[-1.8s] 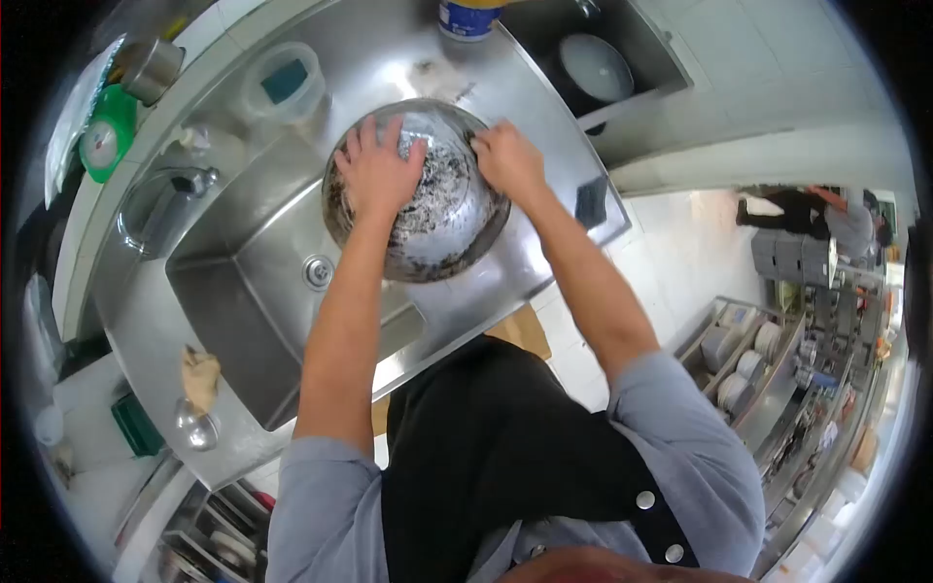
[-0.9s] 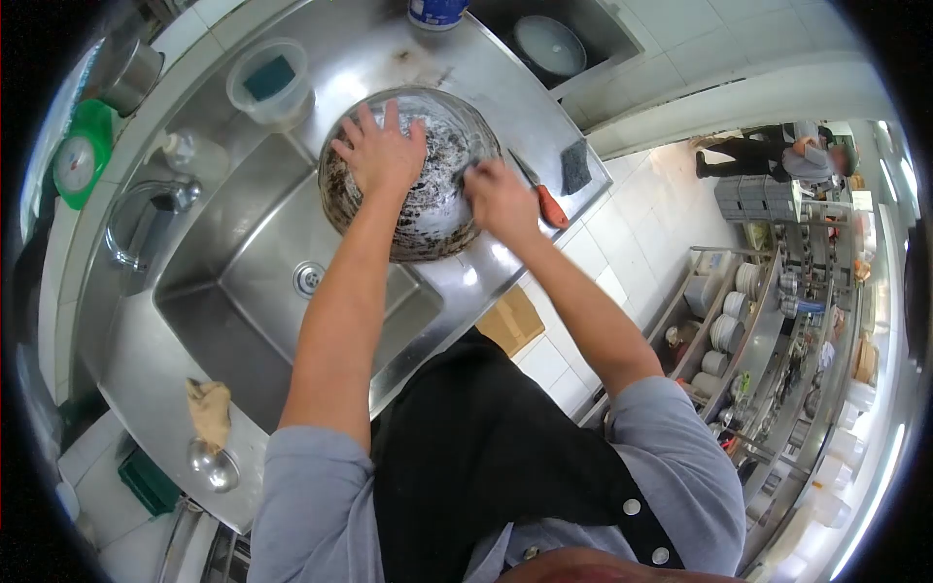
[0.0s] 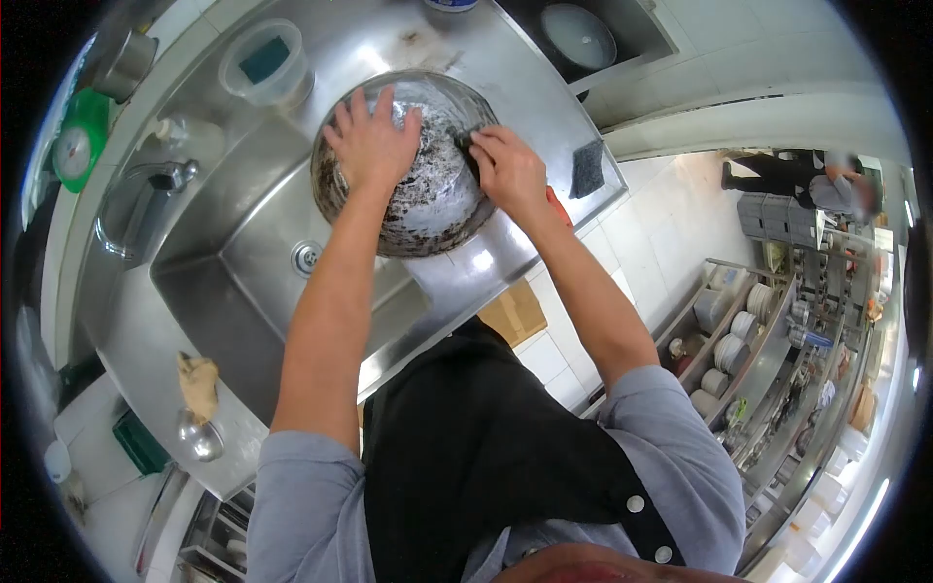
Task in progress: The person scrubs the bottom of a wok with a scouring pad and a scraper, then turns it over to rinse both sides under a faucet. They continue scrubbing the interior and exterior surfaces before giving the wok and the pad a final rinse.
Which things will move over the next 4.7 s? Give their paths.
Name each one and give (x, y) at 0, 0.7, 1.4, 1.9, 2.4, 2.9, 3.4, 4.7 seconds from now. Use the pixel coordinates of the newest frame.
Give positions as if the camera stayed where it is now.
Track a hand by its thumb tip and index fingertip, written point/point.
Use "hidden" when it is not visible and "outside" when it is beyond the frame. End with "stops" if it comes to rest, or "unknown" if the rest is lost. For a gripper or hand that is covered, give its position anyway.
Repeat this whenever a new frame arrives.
scorched metal wok: (407, 163) (408, 163) (412, 159) (420, 154) (421, 155) (418, 157) (410, 163) (427, 181)
small black scouring pad: (472, 149) (462, 160) (478, 150) (492, 150) (444, 91) (425, 84) (471, 136) (485, 124)
left hand: (412, 115)/(383, 89) (412, 111)/(383, 87) (415, 111)/(385, 86) (415, 113)/(387, 87) (411, 114)/(383, 89) (400, 112)/(382, 90) (400, 112)/(382, 90) (448, 117)/(406, 93)
right hand: (476, 156)/(473, 138) (464, 166)/(460, 154) (478, 164)/(478, 155) (492, 155)/(489, 150) (452, 95)/(456, 95) (433, 89)/(436, 87) (470, 144)/(472, 139) (483, 151)/(483, 138)

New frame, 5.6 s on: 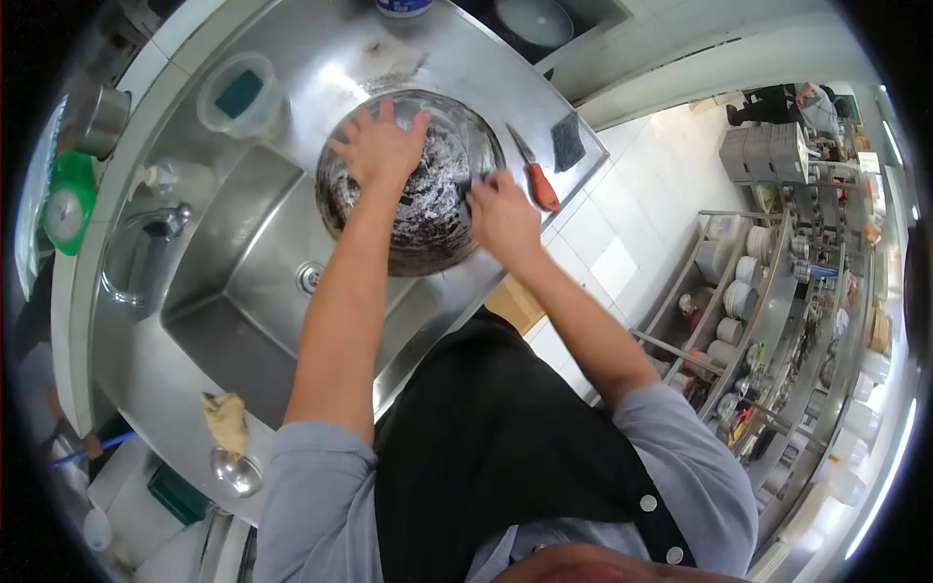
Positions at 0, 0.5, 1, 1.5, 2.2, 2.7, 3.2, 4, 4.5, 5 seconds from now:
scorched metal wok: (411, 182) (409, 183) (412, 180) (415, 180) (418, 168) (424, 162) (420, 161) (418, 163) (416, 166) (405, 161)
small black scouring pad: (472, 189) (471, 151) (475, 194) (474, 144) (483, 146) (454, 96) (455, 97) (427, 94) (483, 157) (472, 142)
left hand: (423, 117)/(381, 99) (425, 116)/(382, 102) (422, 114)/(381, 100) (424, 116)/(382, 100) (420, 105)/(378, 93) (420, 107)/(379, 94) (409, 103)/(378, 95) (398, 103)/(376, 95) (400, 103)/(376, 95) (389, 98)/(364, 91)
right hand: (470, 196)/(473, 191) (471, 155)/(473, 151) (474, 191)/(475, 181) (478, 154)/(478, 143) (483, 152)/(485, 151) (462, 104)/(460, 99) (460, 107)/(456, 102) (432, 99)/(429, 94) (490, 166)/(490, 159) (474, 149)/(472, 142)

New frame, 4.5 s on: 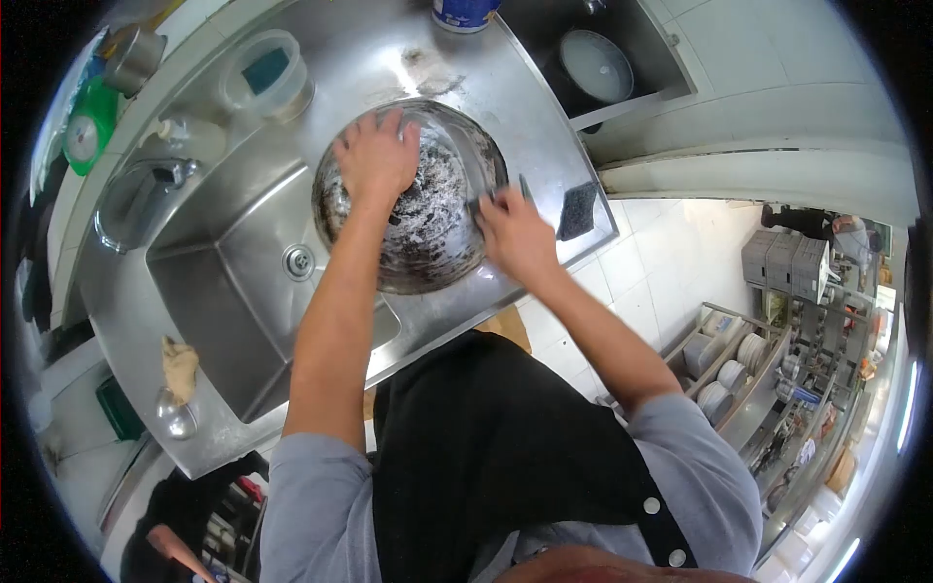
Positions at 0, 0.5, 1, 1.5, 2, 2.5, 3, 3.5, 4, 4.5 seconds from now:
scorched metal wok: (410, 195) (401, 187) (404, 187) (406, 187) (401, 212) (393, 223) (387, 226) (395, 223) stops
small black scouring pad: (477, 207) (472, 187) (462, 146) (456, 138) (454, 153) (412, 146) (448, 191) (474, 241) (482, 227) (467, 187)
left hand: (412, 127)/(394, 110) (403, 118)/(383, 102) (405, 120)/(385, 104) (404, 119)/(384, 102) (408, 141)/(395, 122) (368, 151)/(361, 139) (369, 151)/(363, 139) (372, 149)/(364, 137) (372, 147)/(364, 134) (371, 155)/(351, 143)
right hand: (481, 219)/(484, 210) (471, 195)/(472, 186) (461, 161)/(468, 152) (454, 149)/(458, 143) (454, 159)/(458, 153) (416, 162)/(420, 149) (444, 199)/(450, 187) (474, 254)/(479, 237) (479, 231)/(483, 216) (468, 193)/(472, 183)

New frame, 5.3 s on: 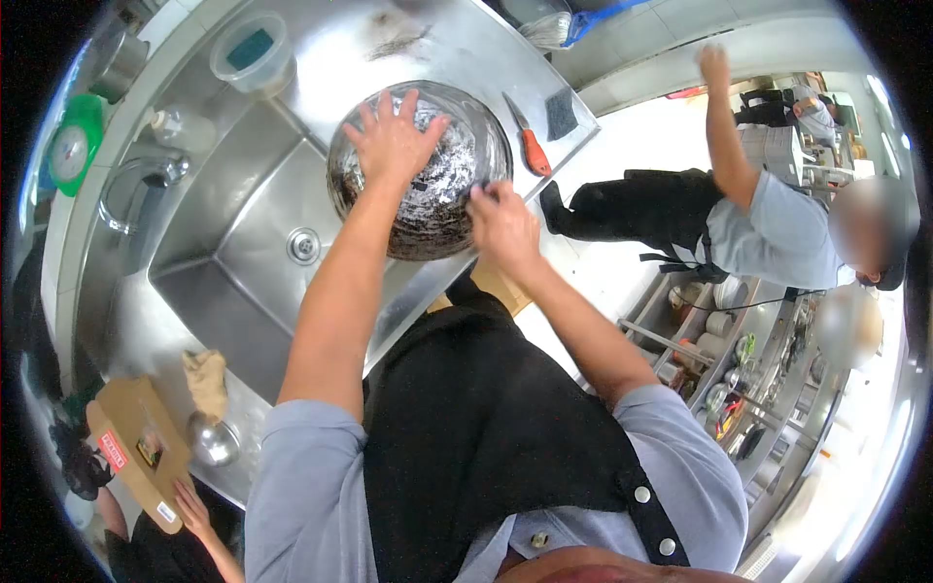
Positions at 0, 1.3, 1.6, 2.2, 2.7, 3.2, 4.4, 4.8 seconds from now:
scorched metal wok: (420, 171) (424, 157) (429, 157) (439, 149) (444, 145) (448, 145) (426, 133) (427, 131)
small black scouring pad: (477, 195) (485, 149) (477, 100) (502, 152) (505, 128) (516, 155) (485, 129) (490, 130)
left hand: (442, 120)/(408, 91) (445, 111)/(409, 84) (442, 114)/(409, 87) (442, 112)/(409, 86) (441, 114)/(412, 87) (411, 93)/(372, 89) (428, 81)/(393, 63) (428, 84)/(394, 65)
right hand: (473, 206)/(473, 195) (484, 157)/(487, 147) (480, 117)/(483, 113) (504, 150)/(502, 139) (507, 137)/(501, 126) (519, 170)/(516, 151) (483, 136)/(484, 128) (487, 137)/(487, 128)

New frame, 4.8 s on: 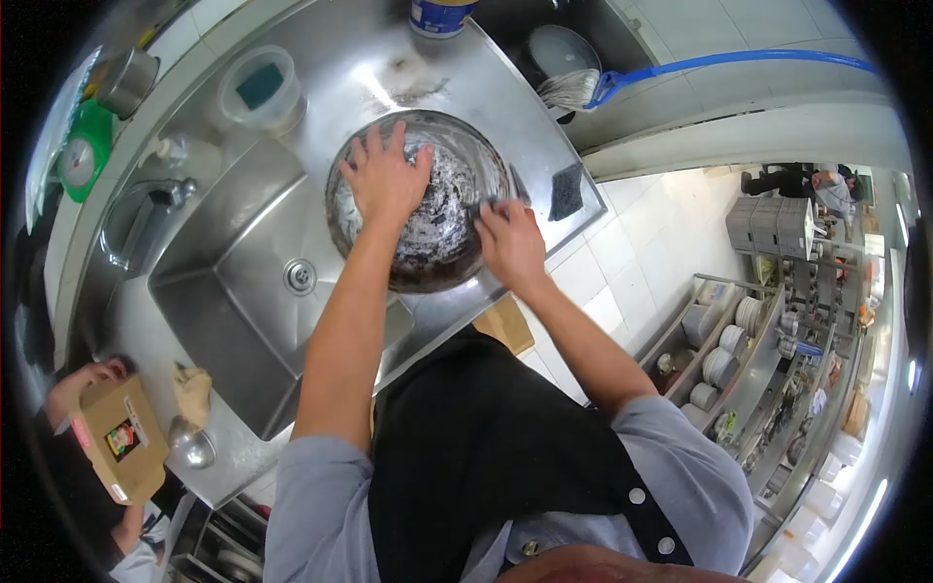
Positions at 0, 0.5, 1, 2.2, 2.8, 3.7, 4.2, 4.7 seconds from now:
small black scouring pad: (483, 210) (485, 150) (497, 205) (482, 199) (474, 149) (488, 177) (483, 149) (491, 178)
left hand: (426, 151)/(396, 124) (429, 149)/(397, 122) (427, 150)/(397, 124) (403, 148)/(379, 134) (422, 152)/(403, 126) (319, 171)/(309, 176) (356, 214)/(334, 209) (454, 157)/(419, 124)
right hand: (478, 218)/(480, 207) (486, 162)/(486, 157) (500, 211)/(498, 201) (480, 213)/(483, 203) (475, 153)/(481, 153) (492, 184)/(495, 175) (487, 153)/(486, 146) (492, 186)/(493, 180)

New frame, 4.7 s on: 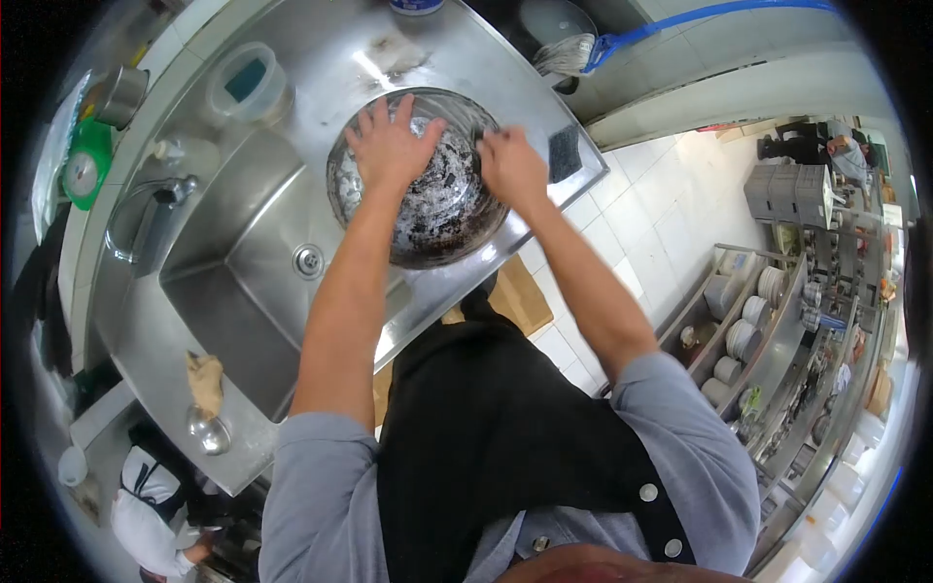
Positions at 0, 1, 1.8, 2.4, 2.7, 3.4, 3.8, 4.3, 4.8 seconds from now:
scorched metal wok: (418, 178) (424, 177) (408, 184) (404, 190) (410, 184) (268, 260) (230, 278) (247, 272) (268, 249)
small black scouring pad: (481, 141) (511, 239) (532, 150) stops
chrome swivel faucet: (131, 197) (131, 197) (131, 197) (131, 197) (143, 204) (126, 228) stops
left hand: (440, 123)/(404, 96) (434, 123)/(399, 98) (309, 219)/(284, 224) (235, 226)/(225, 232) (179, 179)/(183, 186) (217, 283)/(233, 274) (198, 328)/(208, 315) (206, 318)/(220, 306) (233, 316)/(243, 297)
right hand: (482, 148)/(483, 143) (512, 256)/(514, 241) (545, 231)/(548, 208) (446, 141)/(465, 121) (452, 137)/(471, 118) (254, 215)/(259, 181) (190, 284)/(178, 254) (246, 346)/(224, 334) (227, 326)/(212, 309)

